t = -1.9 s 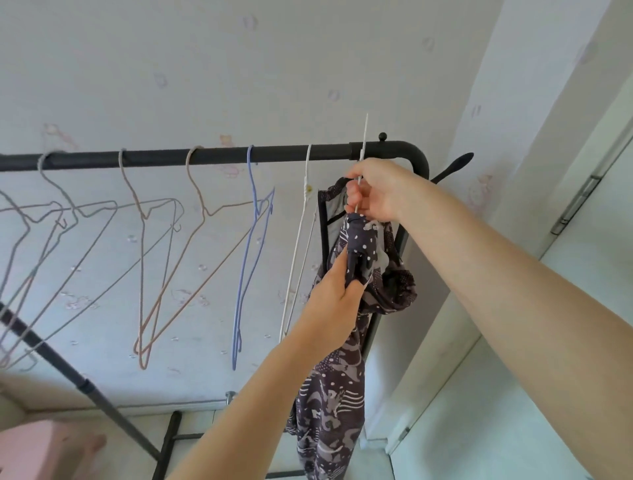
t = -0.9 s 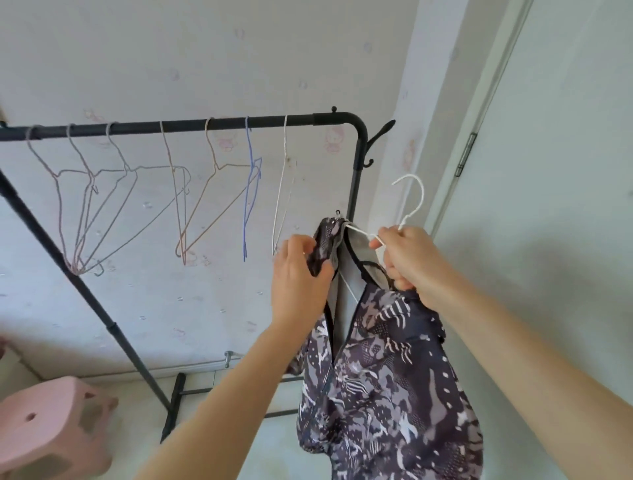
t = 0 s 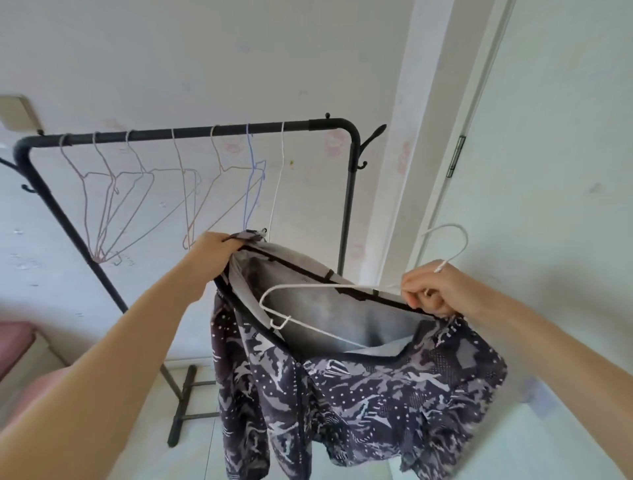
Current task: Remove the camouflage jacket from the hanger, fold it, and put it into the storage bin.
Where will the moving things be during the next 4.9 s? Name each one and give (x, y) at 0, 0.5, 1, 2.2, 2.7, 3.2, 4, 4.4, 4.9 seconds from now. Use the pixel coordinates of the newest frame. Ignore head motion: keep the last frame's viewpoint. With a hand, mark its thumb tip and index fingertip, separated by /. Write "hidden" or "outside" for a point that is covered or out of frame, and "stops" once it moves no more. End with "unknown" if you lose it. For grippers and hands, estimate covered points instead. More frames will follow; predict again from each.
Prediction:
camouflage hooded jacket: (346, 386) (254, 384) (206, 336) (202, 313) (164, 351) (118, 401) outside outside hidden
white wire hanger: (381, 312) (298, 243) (305, 209) (290, 181) (289, 200) (289, 200) hidden hidden hidden
left hand: (245, 238)/(245, 256) (254, 293)/(255, 288) (201, 273)/(204, 266) (172, 234)/(160, 252) (125, 207)/(124, 231) (14, 229)/(12, 265) outside unknown
right hand: (404, 285)/(415, 308) (355, 228)/(354, 237) (312, 188)/(319, 179) (300, 172)/(300, 152) (249, 360)/(267, 340) (185, 346)/(188, 334) outside outside unknown

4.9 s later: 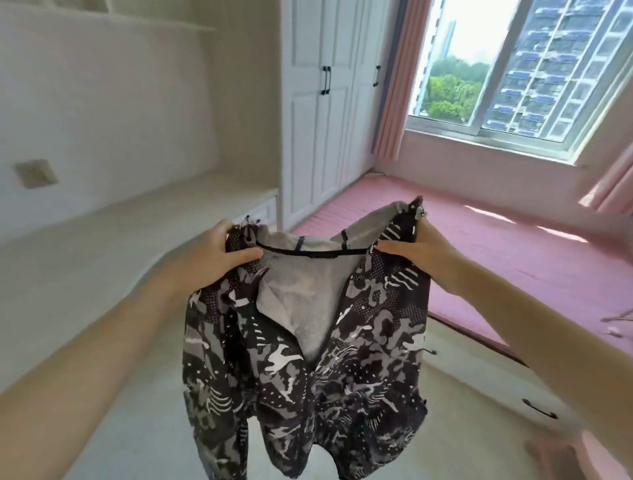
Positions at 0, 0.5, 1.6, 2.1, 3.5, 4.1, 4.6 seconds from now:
camouflage hooded jacket: (312, 361) (146, 317) (32, 298) outside outside outside outside
left hand: (268, 248)/(251, 241) (52, 248)/(68, 244) outside outside outside outside (1, 314)/outside
right hand: (376, 246)/(388, 227) (186, 184)/(196, 194) outside outside (34, 269)/(30, 274) (7, 265)/(20, 266) (36, 261)/(54, 268)

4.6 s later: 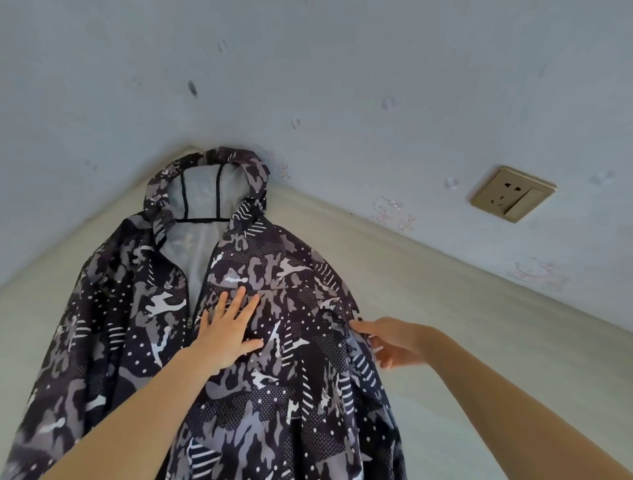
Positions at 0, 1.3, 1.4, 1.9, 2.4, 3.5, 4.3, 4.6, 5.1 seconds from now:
camouflage hooded jacket: (223, 366) (262, 370) (263, 368) (302, 361) (337, 334) (269, 384) (251, 402) (225, 389) (214, 408)
left hand: (262, 339)/(255, 291) (332, 362)/(348, 308) (331, 363)/(347, 311) (388, 321)/(385, 308) (399, 305)/(390, 288) (364, 386)/(339, 347) (324, 387)/(327, 394) (262, 393)/(272, 411) (262, 430)/(265, 459)
right hand: (346, 330)/(351, 346) (505, 320)/(500, 296) (521, 350)/(512, 316) (567, 357)/(568, 359) (603, 333)/(603, 339) (384, 288)/(387, 296) (352, 252)/(354, 264) (271, 260)/(281, 264) (250, 281)/(255, 268)

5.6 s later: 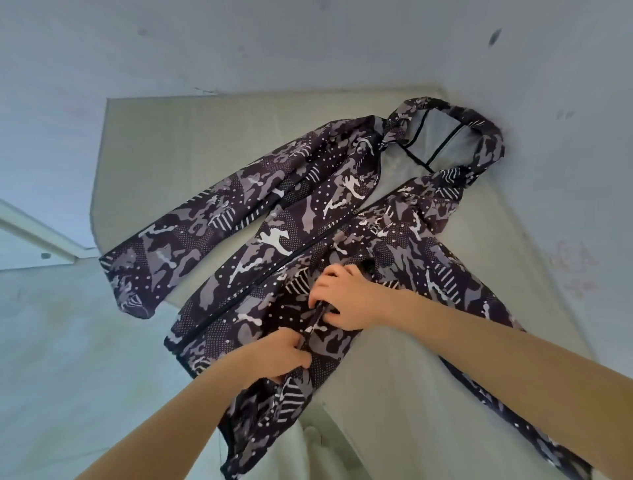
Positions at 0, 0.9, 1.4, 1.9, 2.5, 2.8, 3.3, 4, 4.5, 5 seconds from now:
camouflage hooded jacket: (302, 257) (304, 267) (318, 259) (322, 247) (334, 223) (330, 217) (321, 226) (336, 233) (338, 227) (324, 227)
left hand: (305, 362)/(298, 359) (264, 357)/(241, 369) (312, 301)/(299, 293) (368, 272)/(363, 238) (341, 231)/(351, 218) (325, 202)/(326, 193) (309, 217)/(318, 211) (383, 257)/(380, 209) (386, 267)/(404, 241) (369, 232)/(370, 224)
right hand: (327, 312)/(314, 305) (318, 289)/(323, 271) (396, 247)/(394, 231) (438, 266)/(457, 266) (415, 172)/(403, 174) (376, 181)/(370, 159) (367, 188)/(376, 174) (436, 250)/(440, 253) (452, 249)/(449, 233) (407, 195)/(408, 190)

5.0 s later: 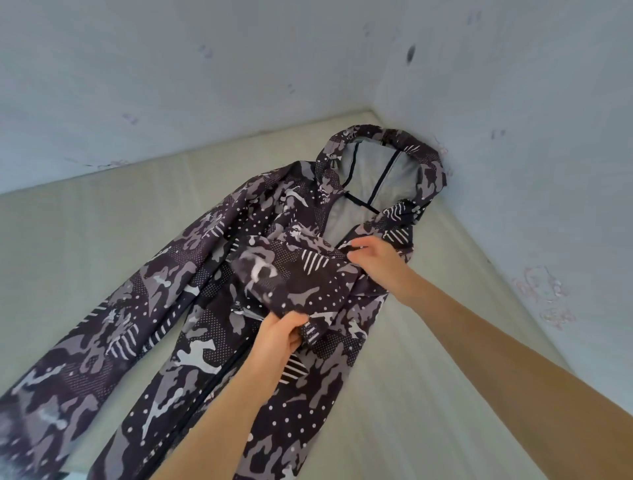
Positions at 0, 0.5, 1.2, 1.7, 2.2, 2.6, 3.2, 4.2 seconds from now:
camouflage hooded jacket: (257, 317) (259, 319) (257, 317) (248, 315) (234, 318) (225, 312) (209, 309) (222, 279)
left hand: (309, 314)/(310, 302) (304, 320)/(310, 326) (183, 324)/(186, 319) (199, 312)/(201, 322) (125, 282)/(121, 269) (140, 282)/(119, 294) (94, 312)/(101, 289) (138, 203)/(68, 189)
right hand: (348, 255)/(350, 245) (369, 268)/(377, 281) (300, 307)/(285, 285) (228, 341)/(221, 310) (246, 348)/(237, 309) (205, 248)/(203, 227) (193, 260)/(200, 223) (166, 165)/(181, 171)

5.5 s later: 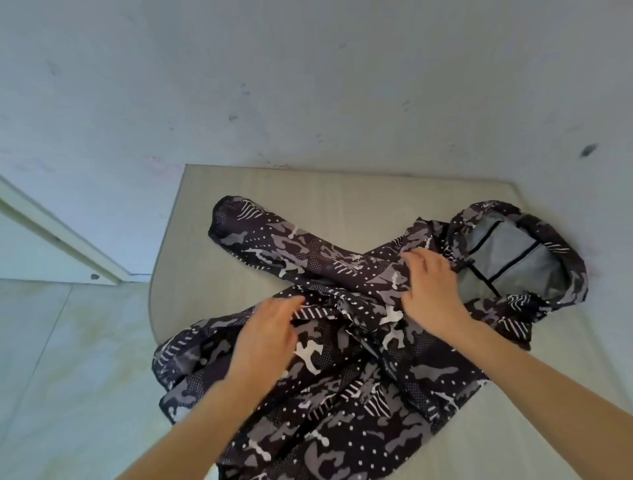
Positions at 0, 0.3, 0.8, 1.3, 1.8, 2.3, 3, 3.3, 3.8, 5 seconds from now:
camouflage hooded jacket: (361, 336) (358, 348) (341, 353) (345, 354) (350, 362) (355, 357) (370, 348) (379, 347) (380, 344) (397, 332)
left hand: (293, 322)/(303, 290) (223, 343)/(223, 311) (171, 315)/(167, 304) (173, 404)/(219, 364) (201, 431)/(256, 396) (282, 365)/(292, 357) (397, 311)/(347, 288) (433, 327)/(399, 302) (422, 375)/(419, 371) (355, 260)/(346, 258)
right hand: (407, 291)/(404, 254) (307, 318)/(290, 300) (333, 292)/(319, 280) (354, 338)/(323, 323) (344, 343)/(294, 347) (344, 303)/(340, 280) (434, 274)/(435, 277) (462, 288)/(463, 282) (500, 319)/(493, 329) (376, 325)/(373, 297)

